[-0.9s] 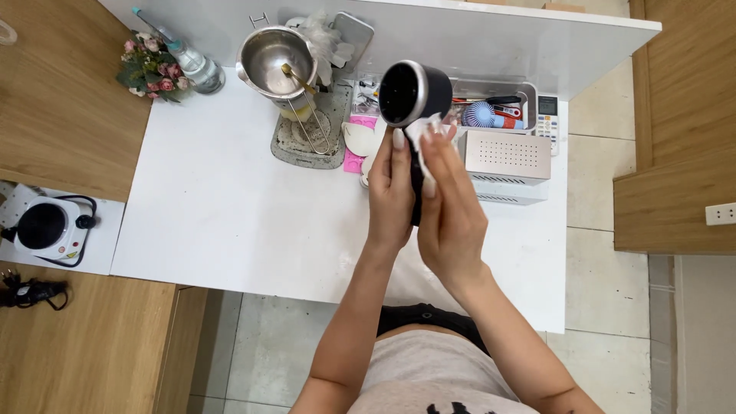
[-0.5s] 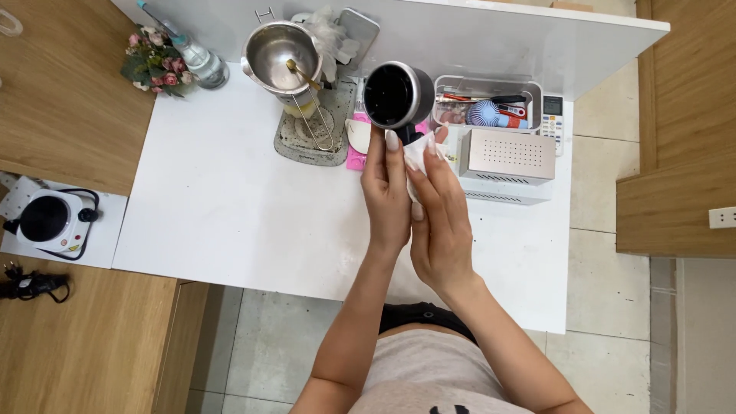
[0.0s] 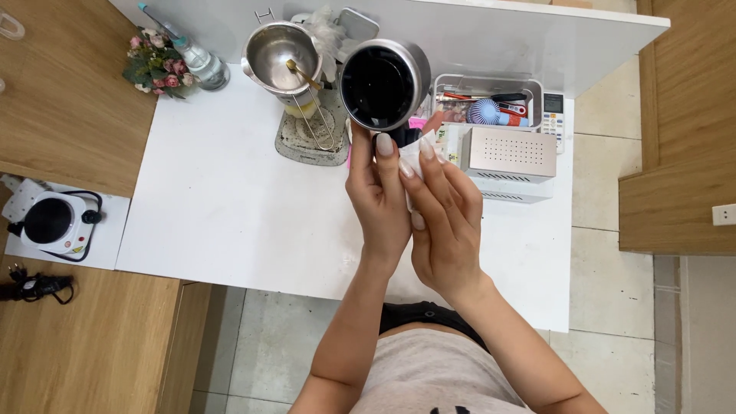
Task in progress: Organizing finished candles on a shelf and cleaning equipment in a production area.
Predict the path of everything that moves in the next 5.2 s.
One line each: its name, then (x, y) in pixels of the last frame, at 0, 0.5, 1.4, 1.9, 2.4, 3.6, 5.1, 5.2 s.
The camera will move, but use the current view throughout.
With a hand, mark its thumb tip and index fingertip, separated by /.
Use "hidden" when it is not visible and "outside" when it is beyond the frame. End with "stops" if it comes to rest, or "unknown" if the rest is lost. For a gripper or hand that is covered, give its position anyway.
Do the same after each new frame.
black and silver handheld fan: (393, 122) (385, 120) (405, 132) (433, 141) (420, 142) (384, 113) (445, 182) (435, 177)
white tissue: (414, 155) (410, 159) (443, 185) (457, 190) (450, 193) (428, 179) (476, 121) (460, 156)
left hand: (383, 138)/(379, 101) (371, 135)/(393, 119) (392, 140)/(404, 110) (429, 152)/(382, 96) (408, 150)/(372, 101) (370, 124)/(385, 96) (457, 214)/(463, 169) (448, 209)/(456, 169)
right hand: (419, 201)/(410, 171) (413, 208)/(407, 178) (431, 179)/(448, 152) (463, 166)/(468, 168) (457, 142)/(465, 125) (418, 199)/(403, 175) (489, 170)/(479, 135) (466, 206)/(451, 179)

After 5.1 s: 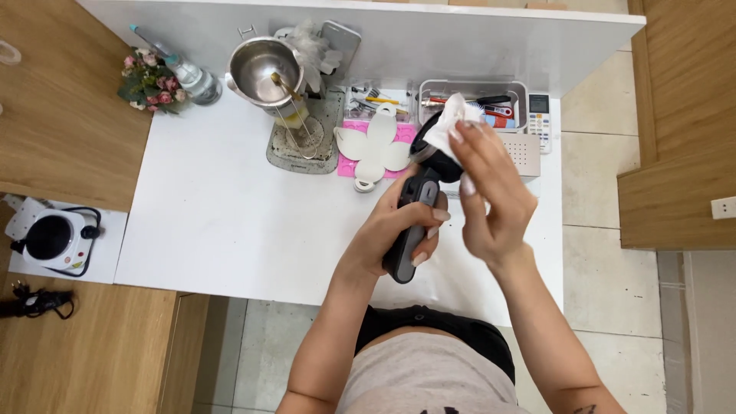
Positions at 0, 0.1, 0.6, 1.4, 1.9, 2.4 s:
black and silver handheld fan: (427, 184) (418, 180) (454, 215) (431, 225) (416, 183) (409, 179)
white tissue: (452, 124) (439, 158) (439, 155) (513, 166) (477, 201) (461, 211)
left hand: (438, 215)/(445, 172) (430, 210)/(439, 172) (454, 263)/(457, 157) (438, 270)/(422, 165) (459, 209)/(417, 152) (444, 211)/(402, 136)
right hand: (468, 171)/(455, 137) (447, 207)/(431, 181) (526, 161)/(480, 149) (550, 144)/(520, 138) (500, 192)/(474, 154) (479, 215)/(462, 186)

